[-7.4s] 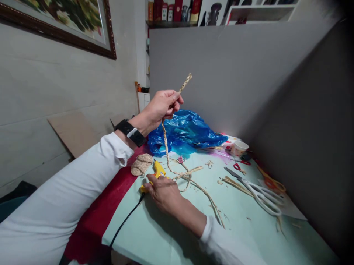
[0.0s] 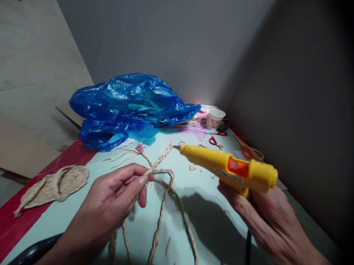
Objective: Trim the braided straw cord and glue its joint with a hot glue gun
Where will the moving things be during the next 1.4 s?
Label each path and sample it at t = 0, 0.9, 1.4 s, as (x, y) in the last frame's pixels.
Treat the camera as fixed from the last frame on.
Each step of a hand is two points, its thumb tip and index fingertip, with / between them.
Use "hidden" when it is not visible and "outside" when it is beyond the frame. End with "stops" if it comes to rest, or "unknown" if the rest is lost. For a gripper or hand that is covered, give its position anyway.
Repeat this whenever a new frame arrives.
braided straw cord: (168, 186) (157, 182) (165, 186)
yellow hot glue gun: (232, 170) (208, 173) (202, 183)
left hand: (150, 176)/(150, 187) (141, 162)/(136, 172) (157, 172)/(155, 182)
right hand: (226, 187)/(220, 188) (221, 199)/(201, 191) (213, 222)/(191, 196)

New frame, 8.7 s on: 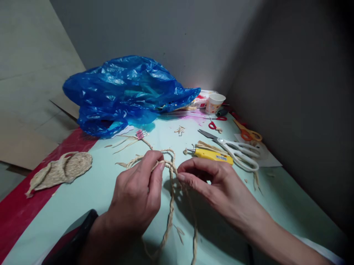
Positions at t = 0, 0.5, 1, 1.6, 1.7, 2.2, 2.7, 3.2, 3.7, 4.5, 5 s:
braided straw cord: (171, 175) (173, 176) (178, 171) (175, 175) (175, 177) (175, 179) (176, 180) (177, 178) (175, 174) (182, 176) (182, 177)
left hand: (159, 164)/(165, 161) (163, 171)/(174, 162) (176, 179)/(184, 168) (170, 178)/(179, 178) (172, 178)/(181, 181) (174, 181)/(181, 181) (171, 181)/(178, 186) (171, 181)/(179, 182) (171, 177)/(174, 160) (173, 172)/(181, 173) (178, 176)/(178, 177)
right hand: (179, 175)/(177, 181) (178, 164)/(181, 169) (179, 165)/(184, 171) (178, 172)/(182, 163) (178, 172)/(178, 162) (180, 171)/(182, 178) (181, 171)/(184, 176) (185, 180)/(182, 171) (190, 169)/(188, 169) (191, 175)/(187, 173) (190, 176)/(185, 174)

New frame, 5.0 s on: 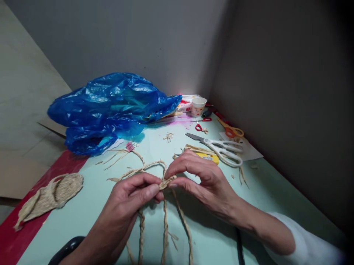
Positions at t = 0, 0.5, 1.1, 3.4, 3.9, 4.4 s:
braided straw cord: (165, 185) (166, 180) (164, 178) (160, 179) (158, 180) (156, 181)
yellow hot glue gun: (206, 158) (206, 158) (206, 163) (227, 155) hidden hidden
left hand: (162, 184)/(163, 185) (160, 181)/(160, 178) (148, 170)/(146, 175) (148, 169)/(148, 172) (151, 173)/(149, 178) (153, 173)/(150, 177)
right hand: (169, 183)/(167, 182) (169, 173)/(169, 177) (208, 159)/(226, 172) (233, 180)/(215, 169) unknown

